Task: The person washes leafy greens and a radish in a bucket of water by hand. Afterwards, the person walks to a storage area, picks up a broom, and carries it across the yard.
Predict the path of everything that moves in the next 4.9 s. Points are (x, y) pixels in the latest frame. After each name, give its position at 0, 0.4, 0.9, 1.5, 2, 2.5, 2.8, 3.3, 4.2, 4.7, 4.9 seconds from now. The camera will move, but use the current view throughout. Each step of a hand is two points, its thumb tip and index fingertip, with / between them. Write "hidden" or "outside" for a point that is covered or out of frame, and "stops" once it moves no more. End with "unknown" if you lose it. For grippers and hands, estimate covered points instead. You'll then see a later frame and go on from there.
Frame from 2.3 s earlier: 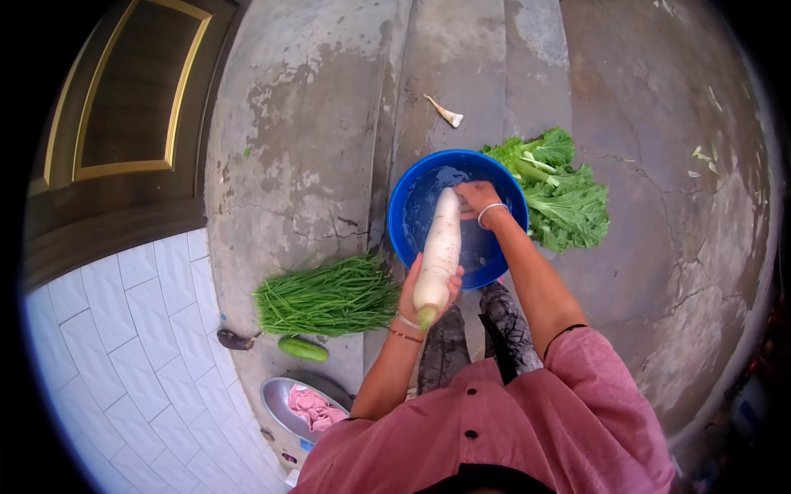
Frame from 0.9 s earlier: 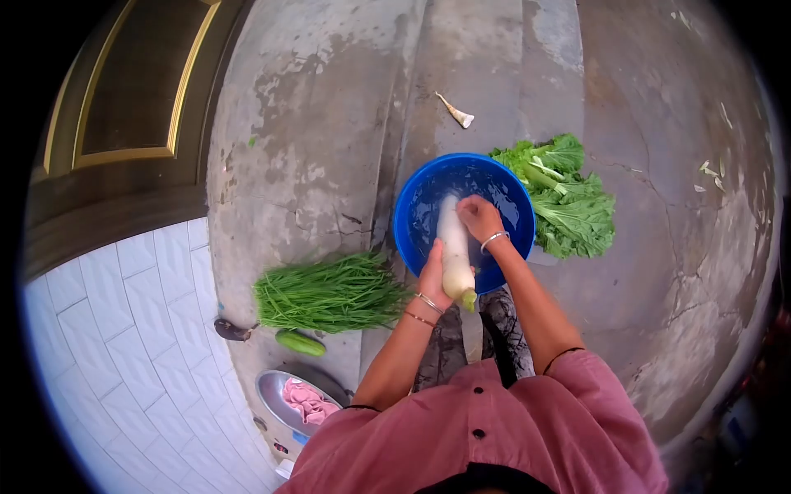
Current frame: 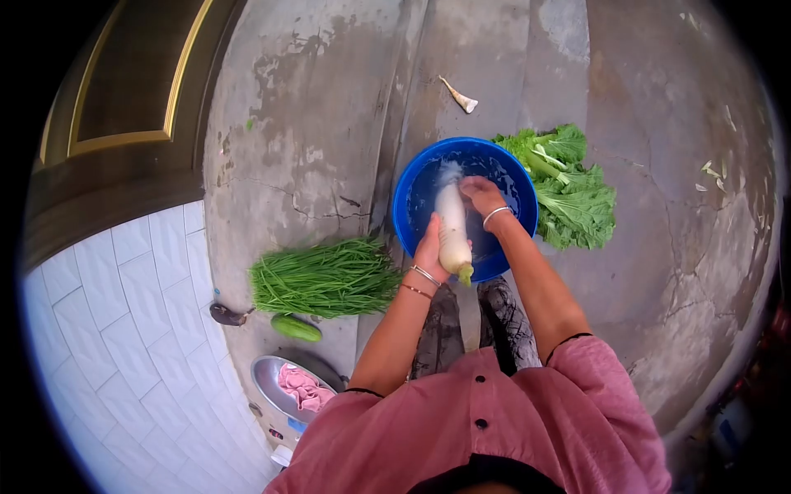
large white radish: (452, 227) (448, 227) (449, 215) (438, 229) (277, 215) (281, 204) (290, 202) stops
small tapered radish tip: (461, 98) (461, 98) (461, 98) (461, 98) (461, 98) (461, 98) (461, 98) (461, 98) (442, 95) (458, 214) (448, 216)
left hand: (435, 214)/(457, 218) (433, 206)/(453, 205) (465, 224)/(438, 208) (437, 282)/(416, 232) (289, 228)/(282, 219) (292, 205)/(292, 209) (305, 206)/(305, 208) (455, 108)/(461, 98) (435, 70)/(451, 70) (441, 195)/(449, 196) (434, 192)/(445, 192)
right hand: (460, 193)/(459, 190) (448, 216)/(443, 213) (455, 202)/(458, 191) (470, 225)/(454, 211) (456, 223)/(456, 210) (497, 191)/(492, 179) (506, 177)/(506, 152) (516, 167)/(506, 145) (519, 167)/(512, 145) (490, 184)/(488, 176) (463, 197)/(452, 196)

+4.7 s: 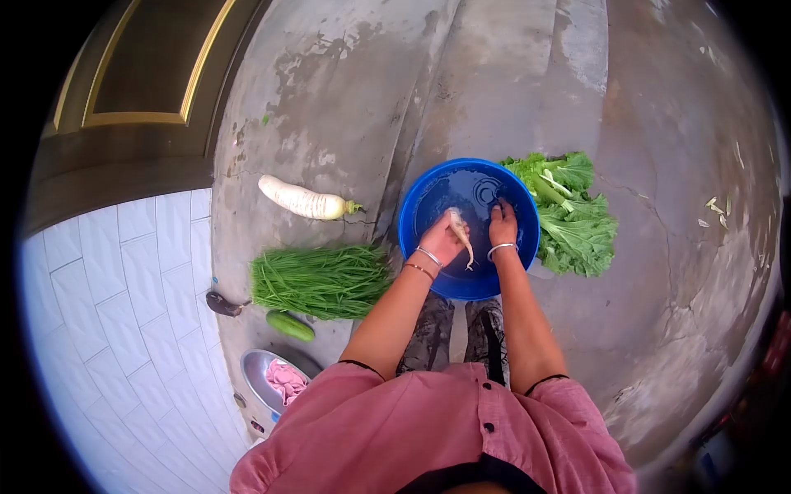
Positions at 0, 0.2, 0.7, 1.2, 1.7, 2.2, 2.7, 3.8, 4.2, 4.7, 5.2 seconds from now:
small tapered radish tip: (461, 232) (452, 233) (465, 252) (456, 220) hidden hidden hidden (471, 218) (474, 222) (468, 221) (460, 206)
left hand: (447, 212)/(455, 213) (440, 208)/(451, 209) (457, 218)/(469, 215) (450, 212)/(460, 220) (465, 211)/(477, 214) (449, 200)/(463, 218) (456, 205)/(470, 216) (461, 211)/(470, 226) (465, 209)/(474, 224) (455, 208)/(462, 227) (448, 211)/(454, 220)
right hand: (495, 206)/(494, 198) (468, 216)/(457, 214) (463, 201)/(467, 209) (461, 207)/(451, 206) (470, 194)/(467, 193) (463, 212)/(455, 198) (454, 222)/(463, 206) (459, 194)/(459, 196) (464, 190)/(467, 204) (462, 191)/(461, 193) (449, 210)/(455, 194)

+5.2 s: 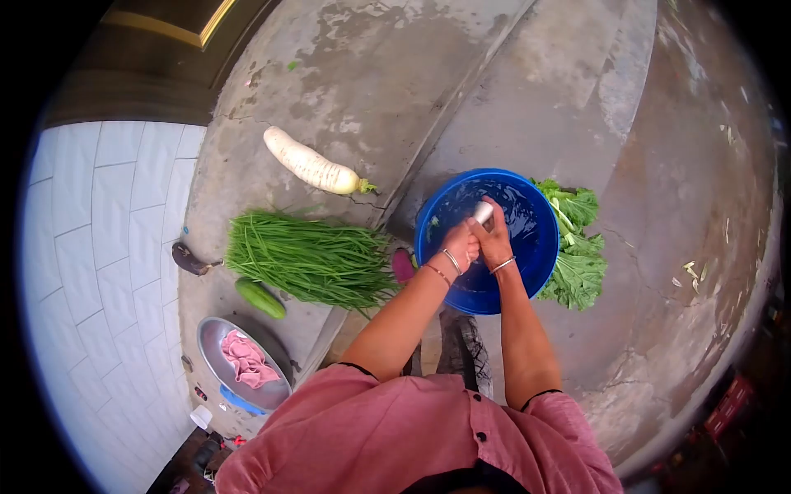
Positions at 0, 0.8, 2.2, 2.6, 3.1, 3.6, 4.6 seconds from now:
small tapered radish tip: (481, 215) (479, 213) (485, 210) (498, 213) (496, 222) (324, 128) (347, 144)
left hand: (469, 217)/(475, 228) (467, 210)/(472, 223) (493, 229)/(492, 221) (492, 231)/(482, 232) (485, 231)/(475, 222) (349, 139)/(329, 134) (476, 258)/(479, 243)
right hand: (473, 217)/(481, 202) (481, 223)/(491, 203) (494, 225)/(489, 239) (493, 221)/(494, 222) (505, 241)/(506, 227) (499, 281)/(496, 276) (500, 250)/(494, 240)

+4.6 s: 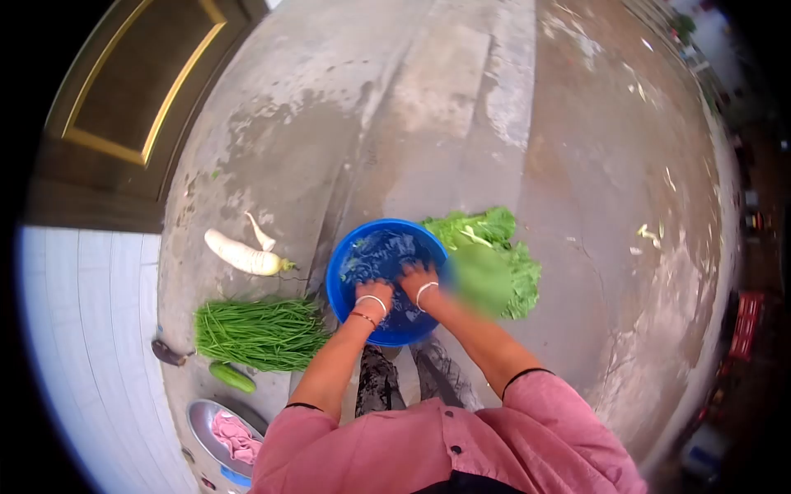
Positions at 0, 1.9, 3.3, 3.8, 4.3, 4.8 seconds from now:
right hand: (406, 286)/(400, 280) (556, 465)/(555, 463) (715, 418)/(715, 418) (736, 356)/(734, 355) (725, 376)/(723, 377) (707, 392)/(705, 393)

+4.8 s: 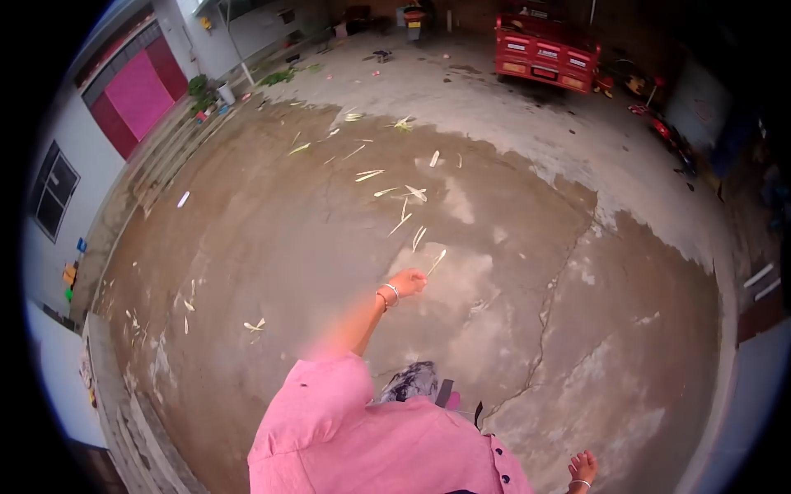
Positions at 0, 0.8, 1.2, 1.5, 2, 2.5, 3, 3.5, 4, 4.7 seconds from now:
left hand: (425, 282)/(424, 282) (590, 159)/(589, 161) (615, 132)/(614, 133) (607, 125)/(606, 126) (640, 108)/(640, 109) (655, 97)/(655, 98) (662, 91)/(662, 93) (662, 83)/(662, 85) (658, 82)/(658, 83) (666, 109)/(665, 110)
right hand: (585, 453)/(587, 450) (673, 330)/(671, 332) (693, 241)/(692, 243) (695, 193)/(694, 194) (697, 185)/(697, 187) (697, 156)/(696, 158) (698, 132)/(698, 134) (687, 126)/(687, 127) (680, 99)/(680, 99) (679, 111)/(679, 111)

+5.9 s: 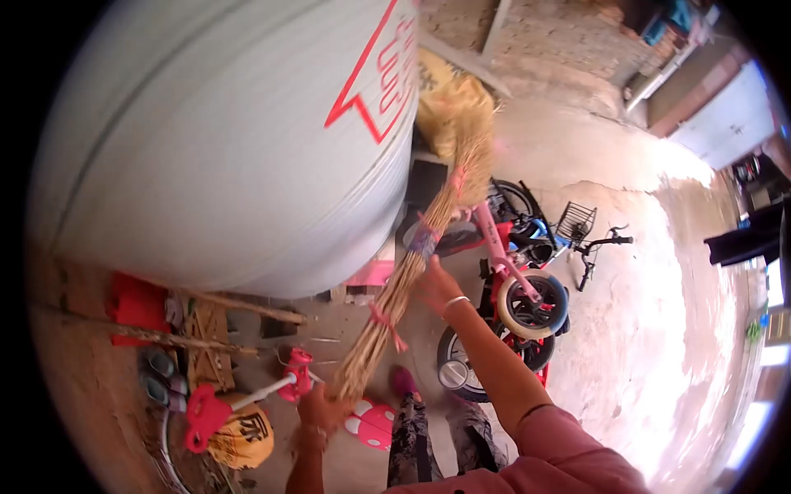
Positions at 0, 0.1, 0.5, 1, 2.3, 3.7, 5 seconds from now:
straw broom: (420, 251) (424, 254) (487, 236) (609, 409) (706, 416) (735, 410) (734, 417)
left hand: (348, 402)/(332, 391) (347, 438)/(330, 426) (334, 477)/(313, 471) outside (743, 398)/(749, 389) (763, 377)/(764, 376) unknown
right hand: (432, 260)/(422, 268) (420, 260)/(412, 270) (503, 292)/(484, 289) (641, 445)/(635, 436) (723, 421)/(722, 417) (738, 419)/(737, 417) (736, 426)/(735, 425)

